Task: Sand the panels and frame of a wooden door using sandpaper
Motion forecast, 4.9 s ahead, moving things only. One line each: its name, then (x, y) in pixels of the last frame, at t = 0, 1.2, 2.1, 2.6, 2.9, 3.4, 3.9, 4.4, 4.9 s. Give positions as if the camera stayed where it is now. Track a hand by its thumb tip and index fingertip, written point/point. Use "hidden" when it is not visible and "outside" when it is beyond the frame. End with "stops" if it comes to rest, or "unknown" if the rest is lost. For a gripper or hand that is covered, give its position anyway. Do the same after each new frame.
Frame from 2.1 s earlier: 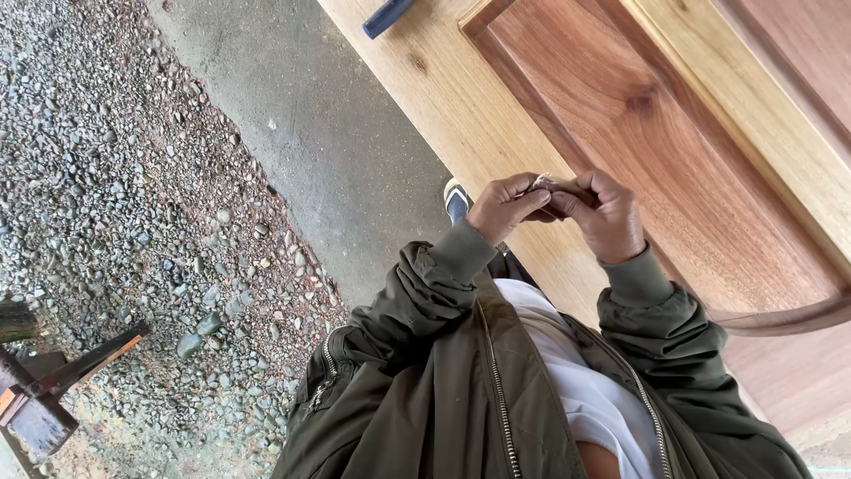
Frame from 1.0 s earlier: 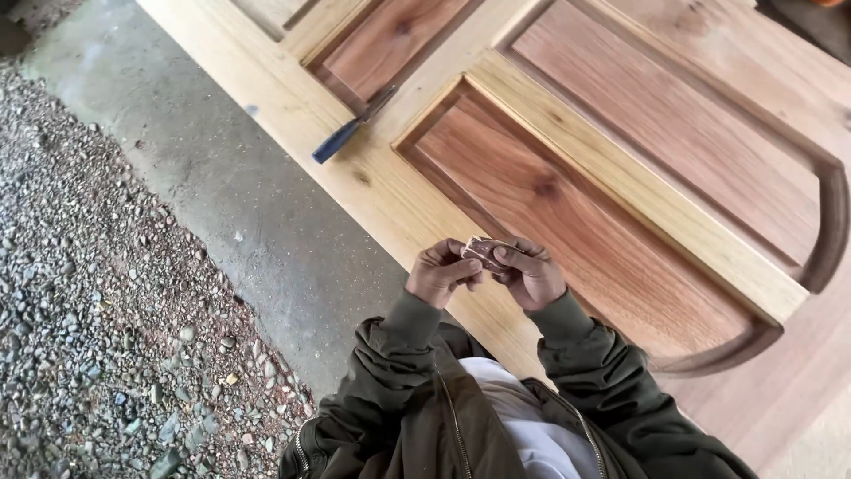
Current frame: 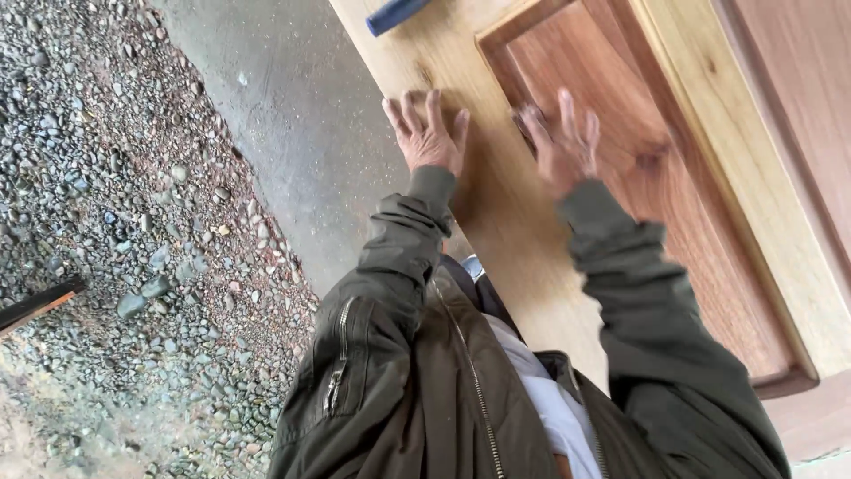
folded piece of sandpaper: (524, 126) (534, 139) (494, 67) (567, 206) (486, 55) (600, 247) (609, 250) (568, 193) (571, 202)
right hand: (537, 147)/(525, 111) (553, 151)/(542, 127) (525, 88)/(501, 60) (593, 223)/(568, 200) (510, 69)/(491, 47) (620, 270)/(613, 244) (606, 252)/(621, 254) (566, 198)/(576, 201) (578, 212)/(589, 209)

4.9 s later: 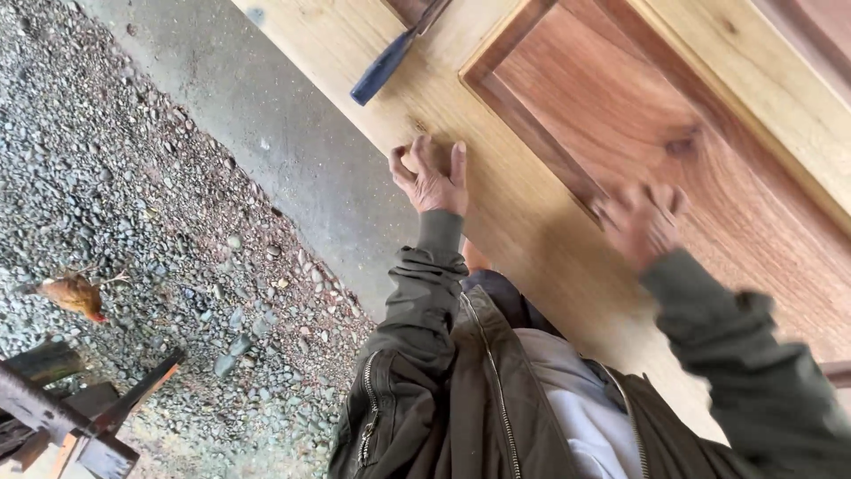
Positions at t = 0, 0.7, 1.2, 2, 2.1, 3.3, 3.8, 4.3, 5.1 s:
folded piece of sandpaper: (600, 210) (542, 148) (540, 149) (475, 74) (475, 74) (597, 184) (696, 291) (738, 337) (650, 239)
left hand: (462, 149)/(427, 140) (465, 151)/(425, 142) (468, 156)/(429, 146) (465, 149)/(427, 141) (465, 149)/(428, 142) (465, 155)/(431, 145) (551, 253)/(504, 240) (546, 252)/(502, 238) (545, 254)/(497, 250)
right hand: (611, 218)/(621, 214) (545, 153)/(552, 148) (540, 154)/(547, 144) (475, 83)/(490, 81) (472, 77)/(488, 77) (590, 192)/(603, 183) (704, 293)/(711, 298) (746, 344)/(757, 350) (645, 242)/(662, 244)

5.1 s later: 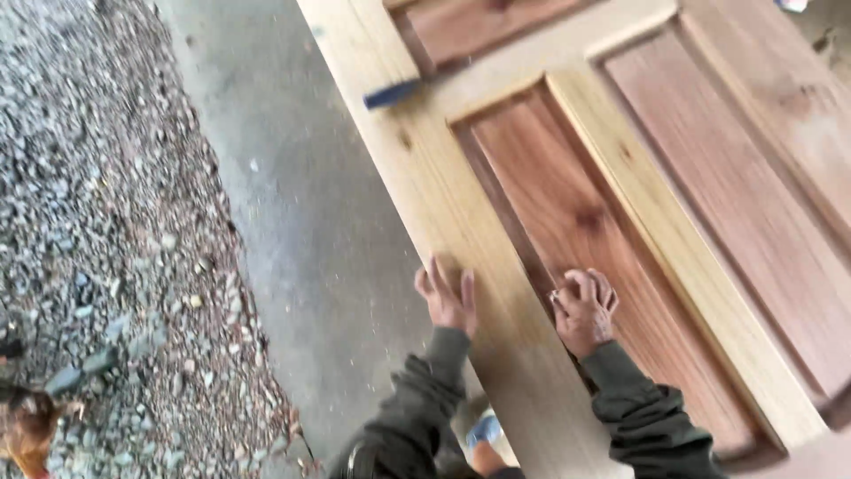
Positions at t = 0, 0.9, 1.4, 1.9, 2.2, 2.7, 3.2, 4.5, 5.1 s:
folded piece of sandpaper: (556, 298) (582, 345) (556, 272) (485, 139) (578, 318) (588, 349) (571, 313) (620, 410) (623, 408)
left hand: (470, 275)/(432, 257) (466, 271)/(423, 254) (488, 302)/(448, 284) (483, 305)/(452, 283) (480, 299)/(437, 282) (505, 353)/(459, 338) (508, 355)/(460, 338) (502, 347)/(458, 333) (505, 356)/(462, 340)
right hand: (552, 300)/(564, 304) (589, 350)/(592, 339) (553, 271)/(570, 279) (488, 146)/(498, 151) (579, 323)/(592, 326) (585, 351)/(598, 352) (572, 314)/(578, 318) (641, 437)/(621, 410) (646, 433)/(623, 404)

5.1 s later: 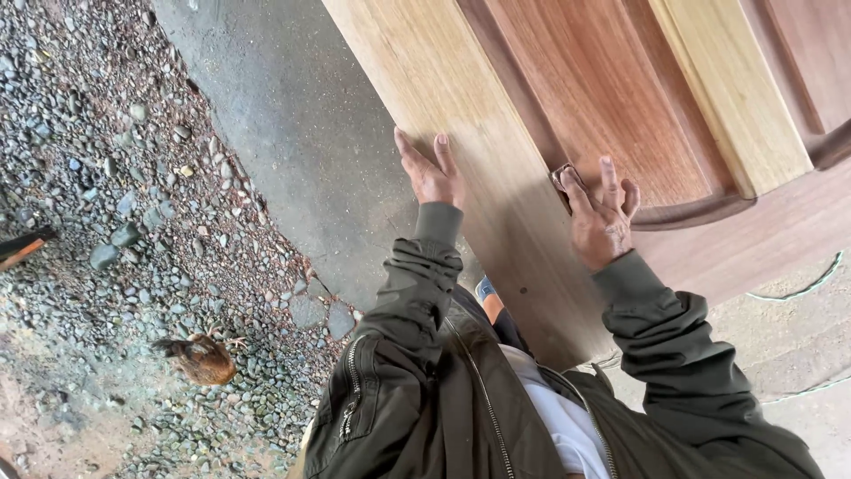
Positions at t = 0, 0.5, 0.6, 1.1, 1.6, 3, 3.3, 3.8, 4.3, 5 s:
folded piece of sandpaper: (565, 180) (537, 142) (541, 146) outside (495, 68) outside outside (525, 94) (510, 113) (504, 57)
left hand: (436, 138)/(392, 130) (400, 64)/(343, 57) (379, 20)/(321, 18) (380, 14)/(320, 9) (376, 14)/(320, 14) (370, 5)/(310, 4) (377, 32)/outside outside (535, 107)/(523, 117) (499, 67)/(502, 58)
right hand: (588, 202)/(564, 174) (560, 158)/(538, 140) (565, 166)/(540, 143) outside (517, 86)/(498, 65) outside outside (523, 107)/(516, 84) (482, 132)/(523, 118) (483, 203)/(514, 217)

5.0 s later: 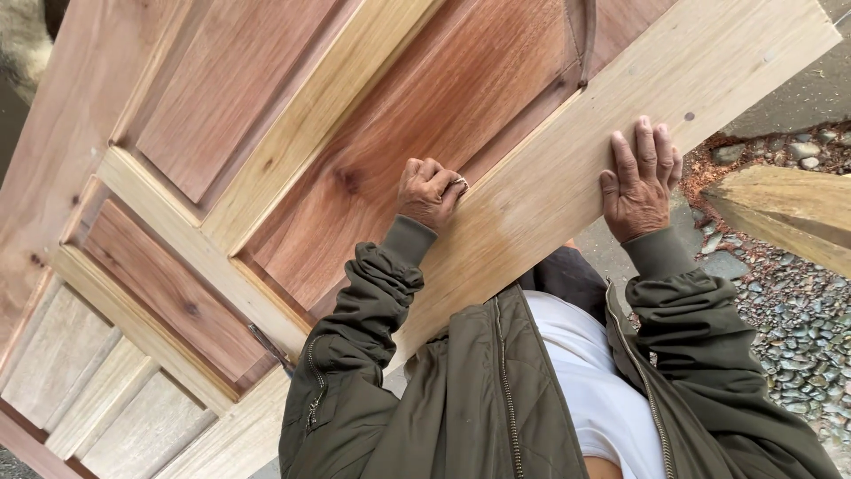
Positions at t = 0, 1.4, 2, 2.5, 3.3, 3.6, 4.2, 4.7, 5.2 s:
folded piece of sandpaper: (456, 184) (551, 90) (560, 76) (550, 85) (527, 116) (565, 85) (554, 95) (574, 85) (538, 120)
left hand: (464, 185)/(457, 185) (559, 87)/(546, 90) (567, 70)/(548, 76) (556, 79)/(540, 85) (525, 123)/(525, 120) (554, 93)/(557, 90) (545, 104)/(549, 100) (567, 82)/(570, 84) (536, 117)/(541, 114)

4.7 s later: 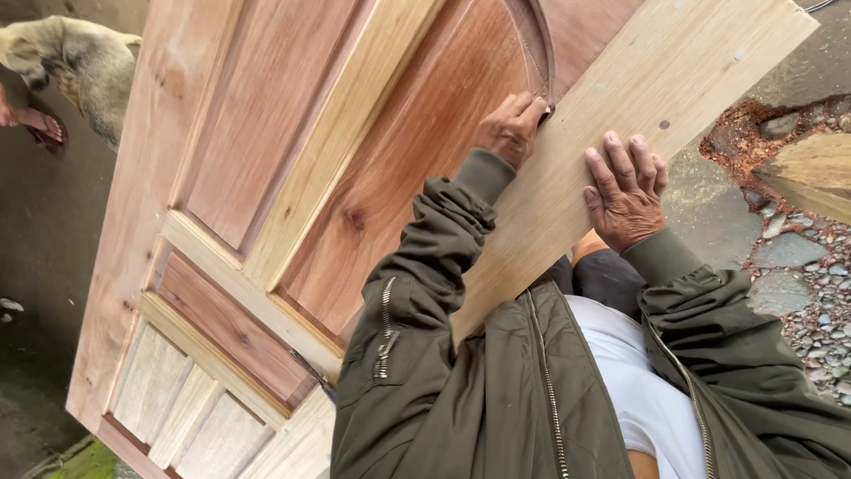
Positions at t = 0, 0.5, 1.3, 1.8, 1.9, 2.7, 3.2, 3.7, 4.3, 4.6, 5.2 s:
folded piece of sandpaper: (544, 112) (517, 147) (511, 144) (496, 155) (520, 131) (464, 180) (473, 164) (487, 153) (439, 209) (373, 262) (351, 379)
left hand: (537, 111)/(541, 111) (515, 144)/(519, 142) (505, 146)/(508, 145) (493, 153)/(495, 162) (519, 129)/(514, 136) (466, 178)/(454, 188) (477, 166)/(466, 169) (488, 153)/(481, 153) (444, 217)/(437, 206) (377, 265)/(374, 263) (347, 373)/(354, 377)
right hand: (587, 189)/(589, 152) (586, 189)/(588, 153) (585, 190)/(586, 153) (583, 190)/(586, 154) (584, 190)/(587, 154) (585, 188)/(588, 152) (586, 186)/(589, 150) (586, 185)/(589, 151) (589, 185)/(590, 150) (589, 186)/(591, 154) (453, 203)/(423, 171)

